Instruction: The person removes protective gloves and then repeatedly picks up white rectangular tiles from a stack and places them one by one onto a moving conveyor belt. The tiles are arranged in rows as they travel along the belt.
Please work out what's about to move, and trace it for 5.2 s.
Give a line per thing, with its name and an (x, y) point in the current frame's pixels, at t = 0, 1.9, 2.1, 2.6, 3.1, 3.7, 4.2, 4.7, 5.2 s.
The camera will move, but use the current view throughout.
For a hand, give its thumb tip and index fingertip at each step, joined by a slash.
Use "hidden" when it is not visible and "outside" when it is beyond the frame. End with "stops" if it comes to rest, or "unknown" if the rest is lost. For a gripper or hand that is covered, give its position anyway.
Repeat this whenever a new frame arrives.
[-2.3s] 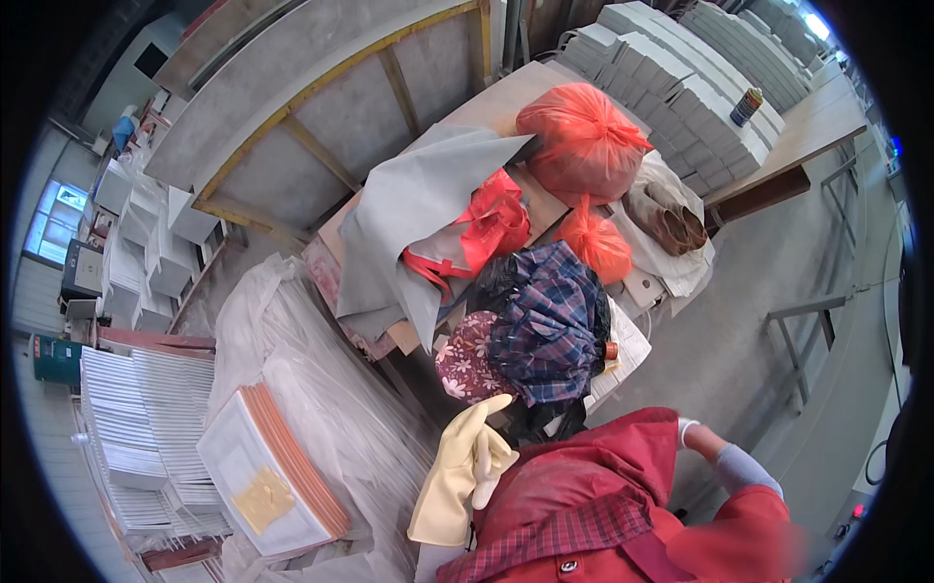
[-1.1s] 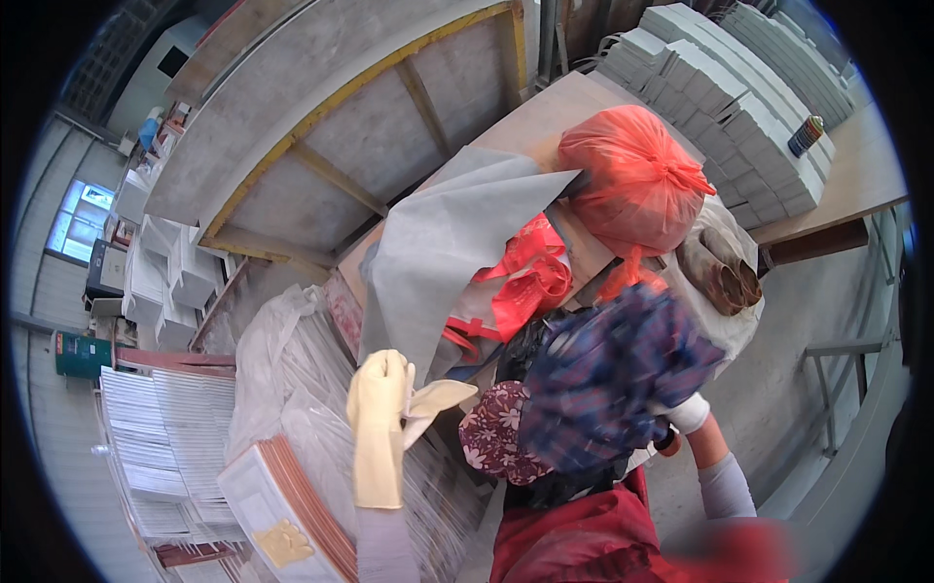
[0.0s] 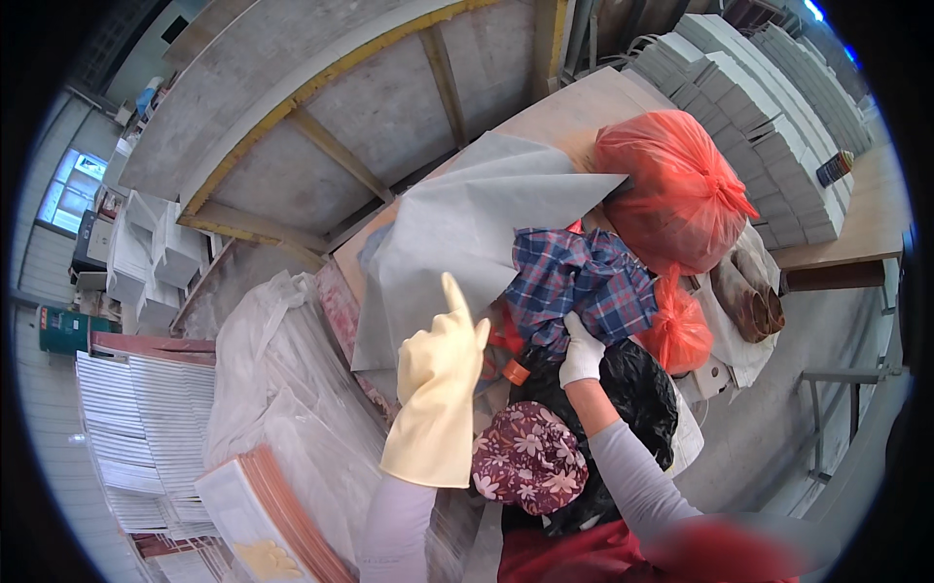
blue plaid cloth: (581, 284) hidden (535, 275) hidden hidden hidden hidden hidden hidden
maroon floral cap: (528, 456) (528, 456) (526, 454) (485, 341) (494, 312) (506, 274) hidden hidden hidden
black plastic bag: (613, 415) (613, 415) (613, 415) (613, 415) (613, 415) (565, 379) (542, 296) (554, 322) (542, 283)
gray sheet: (452, 240) (498, 232) (507, 220) (502, 214) (482, 239) (498, 216) (497, 202) (490, 219) (483, 209)
yellow rubber glove: hidden (412, 366) (408, 361) (404, 363) (416, 386) (430, 353) (438, 359) (420, 374) (443, 354)
left hand: (486, 329)/(438, 287) (437, 314)/(440, 289) (428, 314)/(433, 289) (407, 305)/(412, 285) (454, 332)/(454, 315) (428, 322)/(442, 286) (411, 310)/(426, 272) (435, 340)/(452, 302) (454, 340)/(454, 289)
right hand: (565, 312)/(579, 308) (516, 342)/(525, 320) (517, 445)/(504, 419) (481, 289)/(474, 275) (530, 249)/(529, 228) (579, 358)/(570, 349) (466, 234)/(462, 218) (542, 214)/(543, 207) (597, 298)/(605, 261)

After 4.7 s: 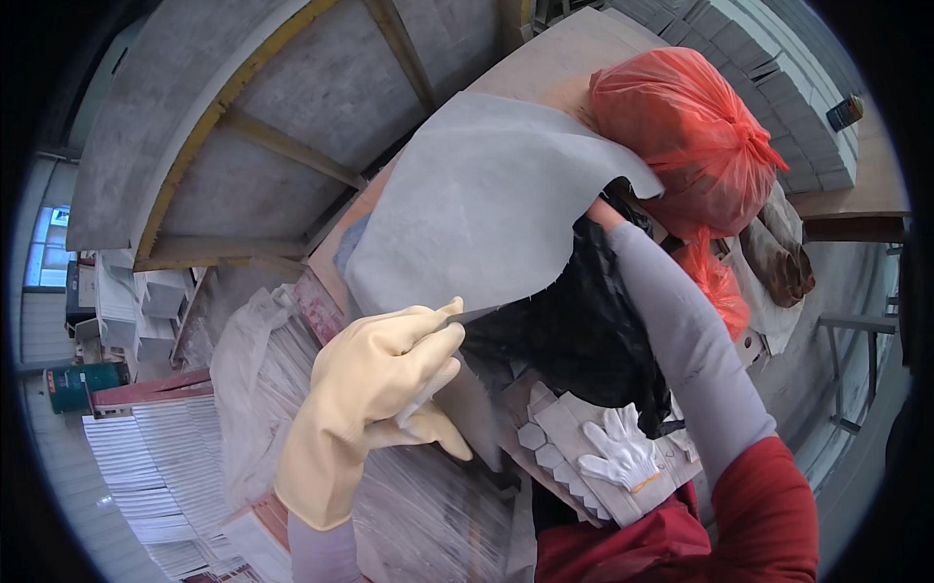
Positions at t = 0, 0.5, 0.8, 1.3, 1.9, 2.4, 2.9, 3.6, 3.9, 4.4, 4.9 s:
black plastic bag: (576, 321) (567, 299) (557, 293) (590, 303) (597, 298) (583, 296) (577, 306) (572, 317) (578, 326) (578, 296) (580, 298)
gray sheet: (482, 204) (471, 194) (475, 199) (483, 221) (480, 228) (470, 237) (466, 236) (469, 253) (470, 246) (459, 261) (459, 261)
yellow rubber glove: (423, 429) (446, 408) (454, 419) (444, 426) (435, 432) (409, 447) (350, 434) (499, 436) (537, 485) (592, 551) outside
left hand: (434, 379)/(449, 333) (458, 381)/(447, 322) (448, 362)/(456, 333) (457, 358)/(451, 351) (448, 376)/(451, 358) (378, 389)/(385, 366) (310, 386)/(316, 361) (502, 398)/(495, 389) (524, 403)/(526, 383) (578, 538)/(584, 517) outside/(606, 580)
right hand: (541, 183)/(541, 174) (627, 289)/(635, 244) (530, 268)/(556, 217) (551, 243)/(554, 223) (521, 292)/(539, 244) (497, 260)/(507, 233) (499, 257)/(510, 225) (503, 263)/(511, 233) (561, 281)/(567, 262) (569, 320)/(570, 285) (668, 413)/(661, 400)

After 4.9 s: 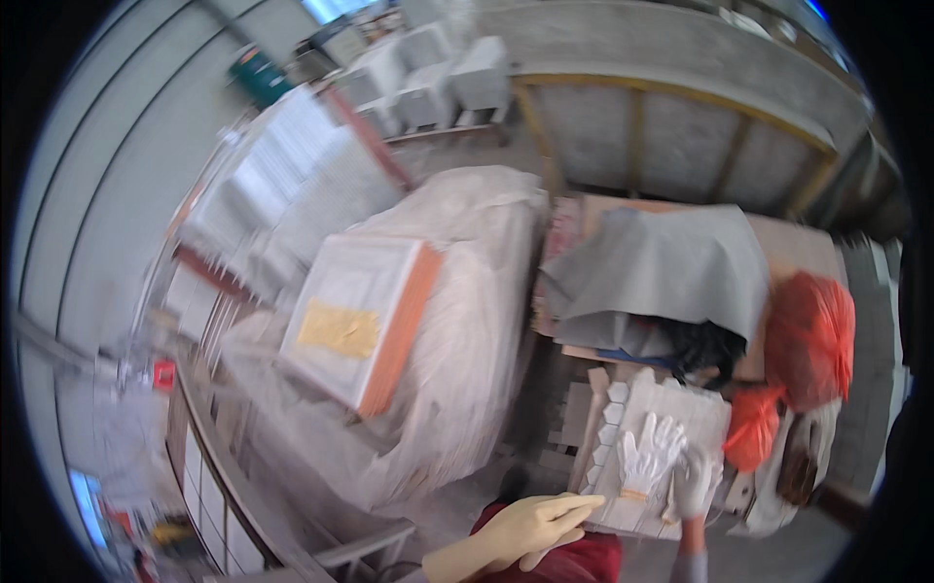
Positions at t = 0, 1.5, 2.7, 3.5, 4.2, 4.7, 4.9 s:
yellow rubber glove: (555, 542) (237, 451) (199, 363) (182, 325) (173, 328) (166, 350) (163, 361)
left hand: (578, 521)/(593, 498) (224, 427)/(232, 420) (181, 359)/(187, 356) (176, 327)/(176, 325) (172, 332)/(175, 332) (162, 351)/(167, 350) (159, 363)/(164, 362)
right hand: (678, 467)/(684, 452) (345, 444)/(350, 445) (209, 366)/(212, 362) (185, 322)/(189, 325) (171, 326)/(174, 330) (165, 352)/(167, 353) (164, 362)/(165, 359)

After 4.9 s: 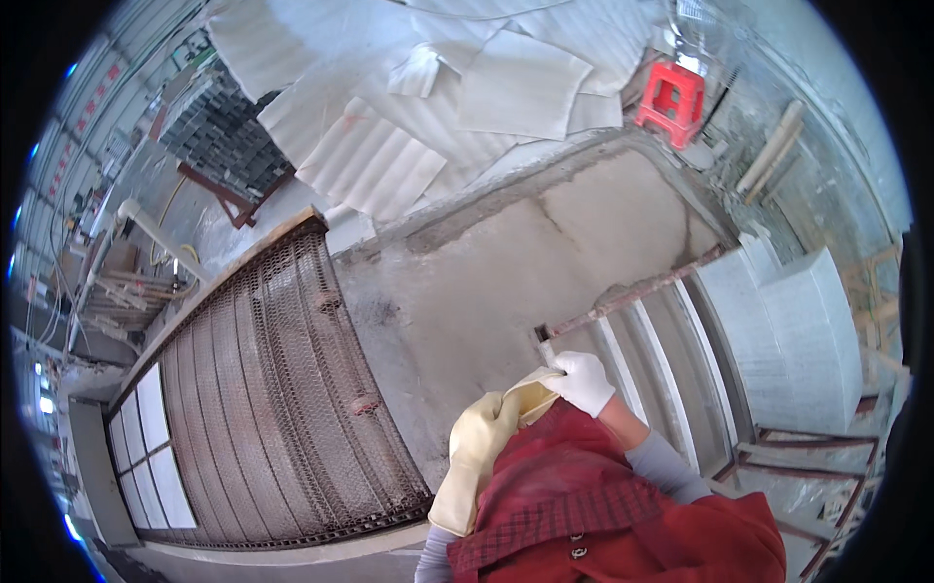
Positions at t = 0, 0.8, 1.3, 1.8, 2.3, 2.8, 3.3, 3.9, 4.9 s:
yellow rubber glove: (531, 396) (456, 227) (501, 136) (592, 144) (711, 161) (741, 240) (759, 269) (760, 255) (747, 249)
white marble tile: hidden hidden hidden hidden hidden (803, 251) (801, 258) (803, 258) (787, 235)
left hand: (513, 396)/(513, 408) (473, 220)/(472, 231) (514, 143)/(501, 158) (586, 152)/(575, 156) (663, 166)/(659, 167) (714, 210)/(713, 209) (821, 254)/(815, 260) (821, 256)/(813, 263) (800, 221)/(795, 225)
right hand: (541, 378)/(557, 378) (469, 224)/(462, 227) (518, 141)/(511, 135) (583, 144)/(586, 138) (728, 140)/(730, 144) (764, 250)/(760, 268) (780, 274)/(780, 298) (779, 275)/(780, 295) (764, 259)/(767, 264)

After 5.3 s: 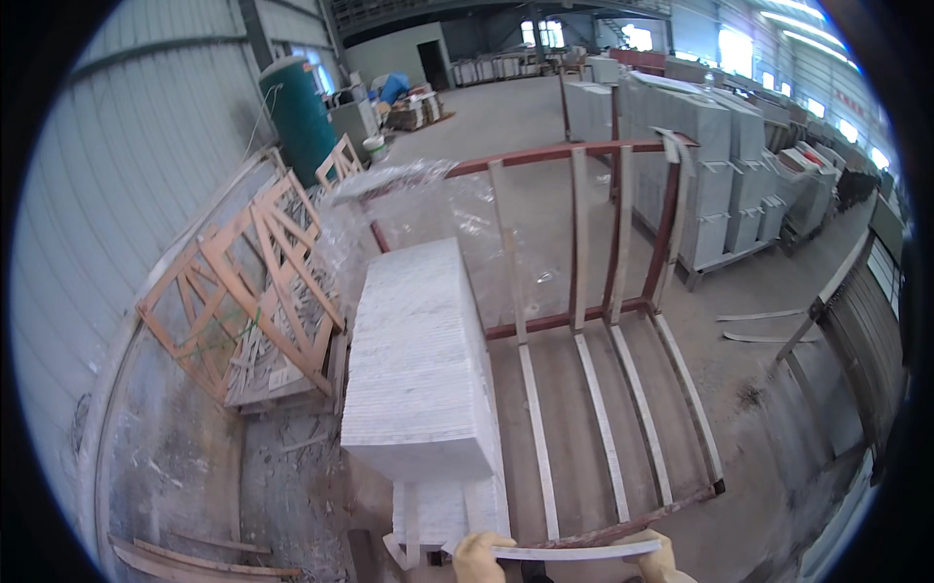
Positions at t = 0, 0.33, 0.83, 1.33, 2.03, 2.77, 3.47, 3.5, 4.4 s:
yellow rubber glove: (660, 561) (741, 579) hidden hidden hidden hidden hidden hidden hidden
white marble tile: (576, 554) (698, 566) (801, 551) (852, 479) (890, 408) (872, 417) (867, 424) (865, 426) (882, 395)
white marble tile: (576, 549) (704, 562) (810, 546) (860, 471) hidden (878, 411) (874, 415) (872, 418) (885, 391)
left hand: (499, 538)/(509, 540) (620, 527)/(628, 527) (782, 496)/(780, 501) (846, 421)/(844, 426) (881, 358)/(880, 367) (871, 370)/(864, 371) (850, 411)/(832, 432) (848, 414)/(830, 431) (863, 382)/(856, 399)
right hand: (635, 546)/(627, 546) (734, 560)/(728, 561) (794, 574)/(797, 573) (845, 509)/(840, 512) unknown

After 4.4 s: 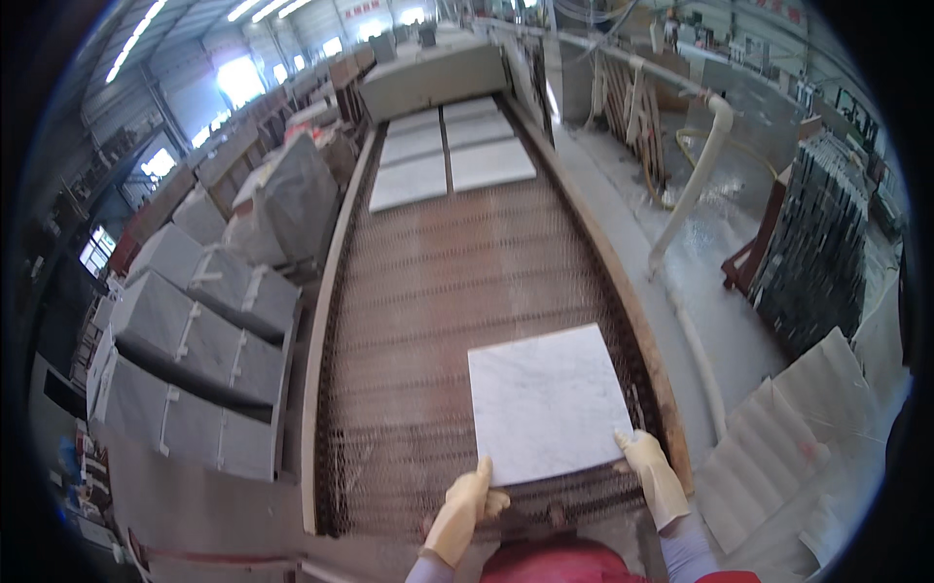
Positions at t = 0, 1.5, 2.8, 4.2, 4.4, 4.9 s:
yellow rubber glove: (654, 475) (634, 467) (655, 430) (524, 436) (520, 446) (532, 442)
white marble tile: (547, 405) (536, 392) (542, 375) (416, 399) stops
white marble tile: (547, 405) (534, 398) (532, 373) stops
left hand: (486, 459)/(499, 494) (477, 431)/(460, 431) (495, 402)/(502, 411) (348, 455)/(353, 450) stops
right hand: (615, 433)/(622, 443) (601, 427)/(611, 411) (618, 386)/(615, 399) (464, 416)/(488, 420) (467, 420)/(489, 418) (472, 442)/(487, 423)

